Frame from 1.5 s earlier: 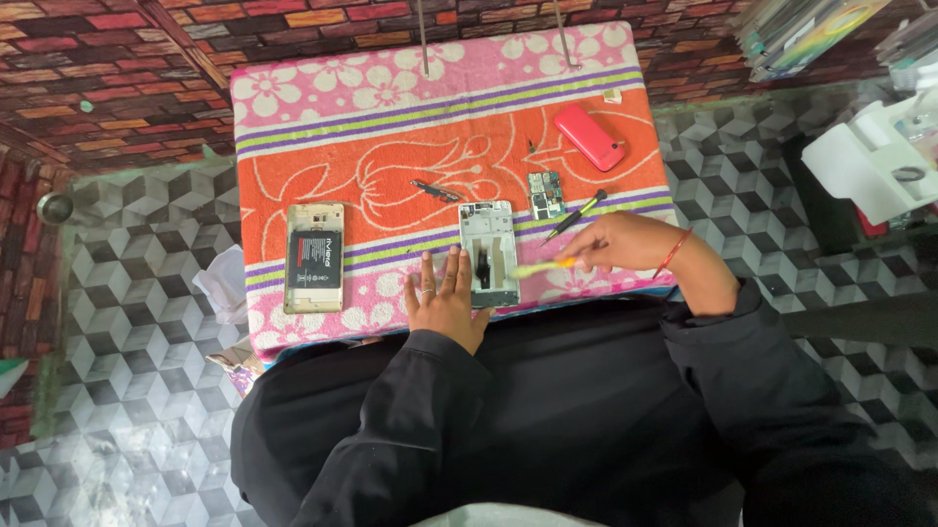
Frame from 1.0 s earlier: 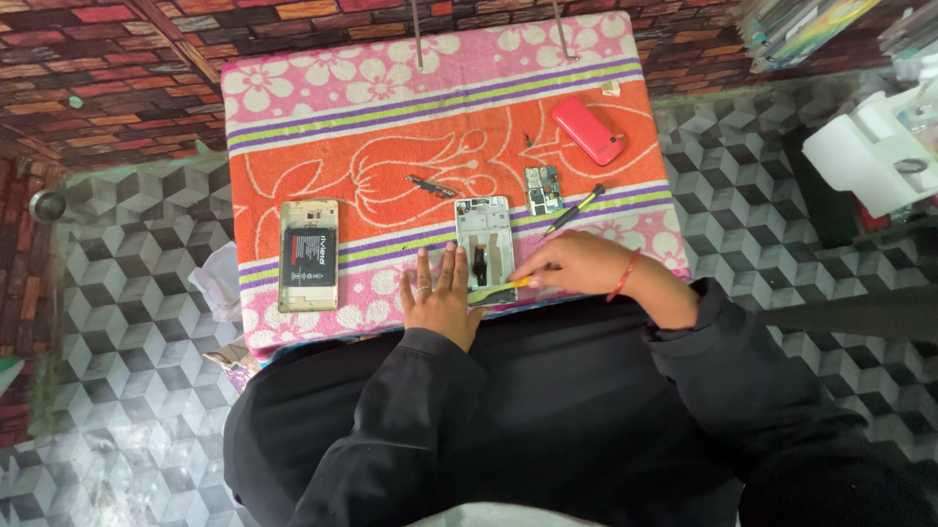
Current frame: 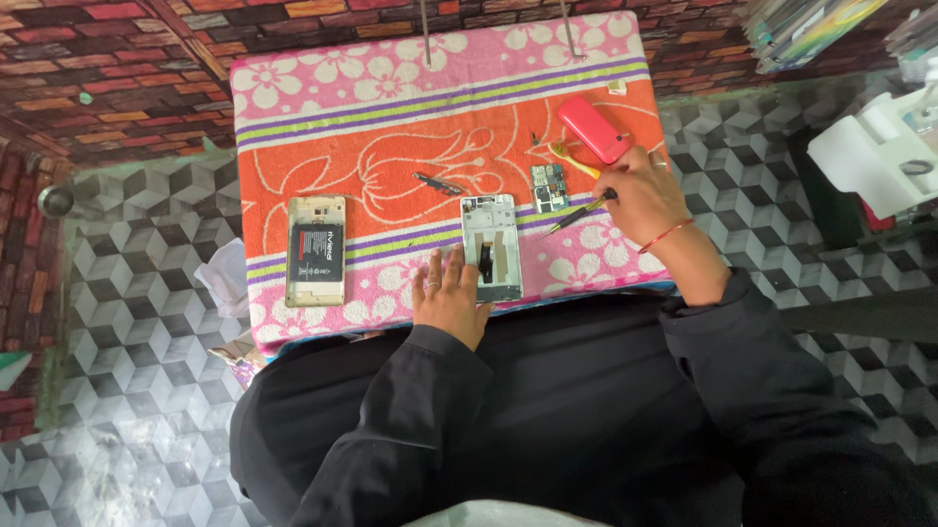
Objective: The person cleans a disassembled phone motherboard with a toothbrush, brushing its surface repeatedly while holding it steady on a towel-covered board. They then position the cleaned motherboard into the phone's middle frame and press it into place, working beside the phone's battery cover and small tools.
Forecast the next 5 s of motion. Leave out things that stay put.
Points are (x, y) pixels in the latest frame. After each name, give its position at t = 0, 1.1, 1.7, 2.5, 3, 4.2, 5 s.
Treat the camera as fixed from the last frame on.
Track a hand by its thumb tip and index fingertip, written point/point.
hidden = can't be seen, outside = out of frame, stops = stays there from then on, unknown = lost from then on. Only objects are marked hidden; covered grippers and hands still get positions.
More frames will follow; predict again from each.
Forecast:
black and green screwdriver: (580, 214) (541, 216) (523, 244) stops
right hand: (612, 200)/(602, 192) (535, 234)/(559, 193) (521, 262)/(536, 223) (518, 265)/(531, 231) (515, 274)/(536, 237) (517, 267)/(526, 239) (514, 268)/(528, 235)

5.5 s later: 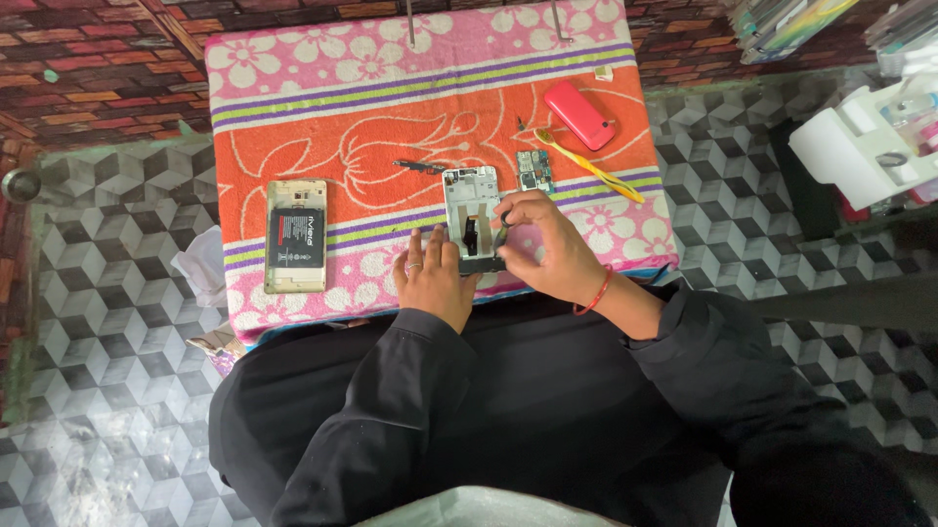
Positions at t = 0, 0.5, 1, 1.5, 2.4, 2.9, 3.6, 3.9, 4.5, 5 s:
black and green screwdriver: (501, 233) (503, 230) (503, 231) (504, 229) (501, 232) (529, 222) (509, 200) stops
right hand: (503, 251)/(513, 218) (502, 252)/(516, 217) (504, 246)/(515, 215) (506, 242)/(515, 209) (499, 252)/(505, 211) (513, 229)/(516, 200) (498, 259)/(502, 255) (494, 255)/(496, 250) (496, 250)/(497, 240) (510, 224)/(516, 212)

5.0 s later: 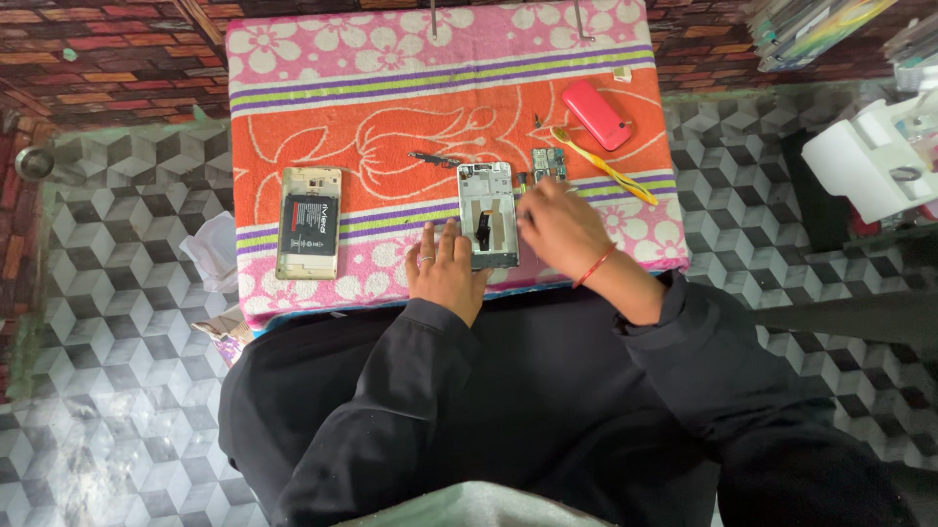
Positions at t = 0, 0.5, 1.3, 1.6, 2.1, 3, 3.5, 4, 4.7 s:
black and green screwdriver: (525, 193) (524, 195) (508, 220) (505, 222) (510, 231) (520, 212) (518, 203) (510, 201) (521, 203)
right hand: (520, 222)/(527, 211) (524, 225)/(524, 153) (507, 245)/(519, 194) (506, 246)/(515, 197) (505, 251)/(514, 213) (519, 230)/(532, 186) (515, 221)/(534, 163) (503, 214)/(530, 156) (517, 218)/(537, 162)

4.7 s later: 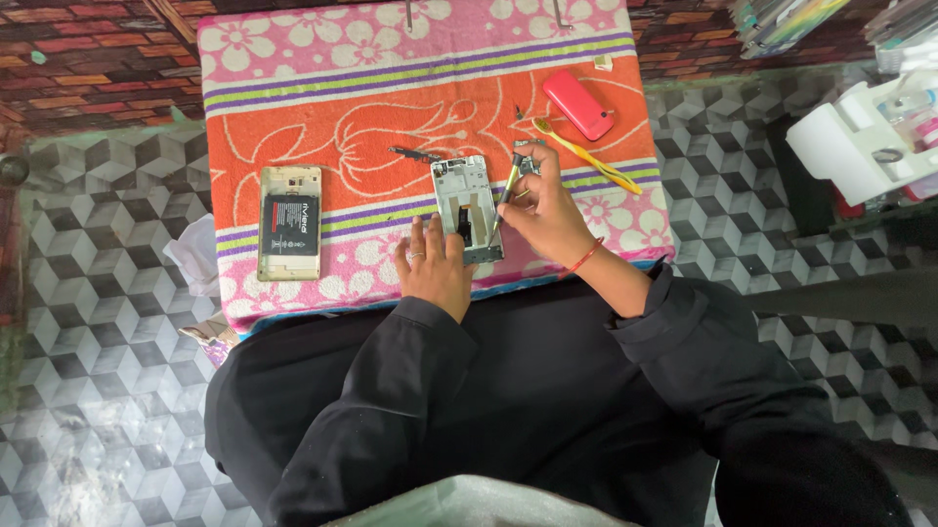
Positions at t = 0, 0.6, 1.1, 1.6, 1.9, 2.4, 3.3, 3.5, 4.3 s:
black and green screwdriver: (506, 195) (507, 195) (507, 194) (510, 193) (526, 182) (501, 204) stops
right hand: (503, 210)/(522, 153) (504, 210)/(522, 153) (504, 208)/(521, 152) (503, 210)/(522, 151) (522, 200)/(538, 137) (498, 227)/(507, 172) (496, 227)/(505, 175) (498, 231)/(506, 184) (501, 228)/(510, 184)

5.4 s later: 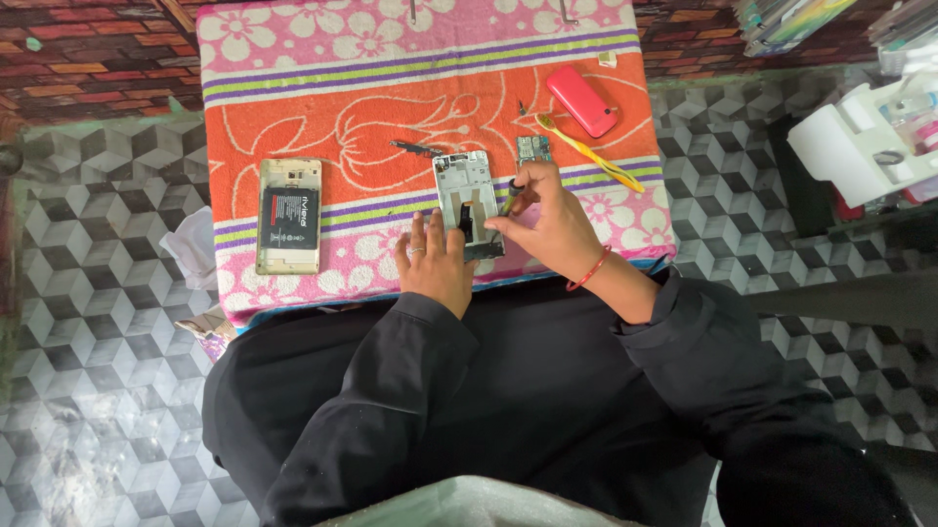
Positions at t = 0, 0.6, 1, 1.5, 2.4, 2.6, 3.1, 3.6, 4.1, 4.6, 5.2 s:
black and green screwdriver: (507, 206) (500, 207) (500, 209) (502, 206) (544, 195) (524, 194) (508, 209) stops
left hand: (474, 265)/(456, 234) (473, 266)/(454, 234) (473, 266)/(455, 234) (473, 266)/(455, 235) (477, 266)/(474, 243) (477, 261)/(476, 238) (477, 261)/(472, 238) (473, 262)/(481, 241) stops
right hand: (492, 223)/(522, 180) (492, 224)/(510, 181) (495, 227)/(509, 186) (496, 230)/(514, 187) (543, 209)/(528, 170) (528, 240)/(509, 205) (505, 260)/(496, 217) stops

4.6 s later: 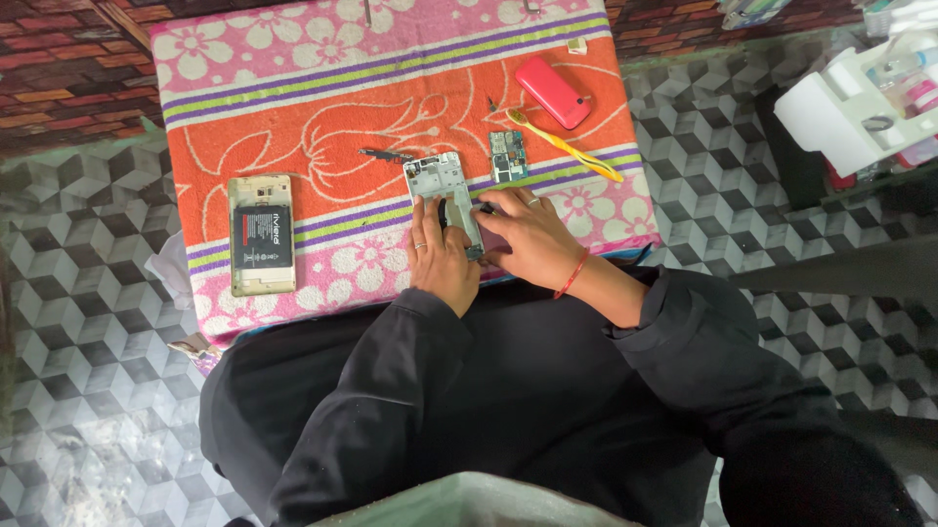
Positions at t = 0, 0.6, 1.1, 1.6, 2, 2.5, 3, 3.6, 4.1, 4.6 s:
left hand: (471, 264)/(463, 242) (467, 257)/(463, 244) (465, 242)/(458, 234) (462, 243)/(459, 229) (458, 250)/(461, 235) (381, 238)/(383, 228) (370, 231)/(366, 223) (362, 236)/(359, 224) (364, 238)/(376, 228) (382, 233)/(377, 226)
right hand: (492, 259)/(477, 218) (496, 258)/(476, 218) (501, 238)/(486, 216) stops

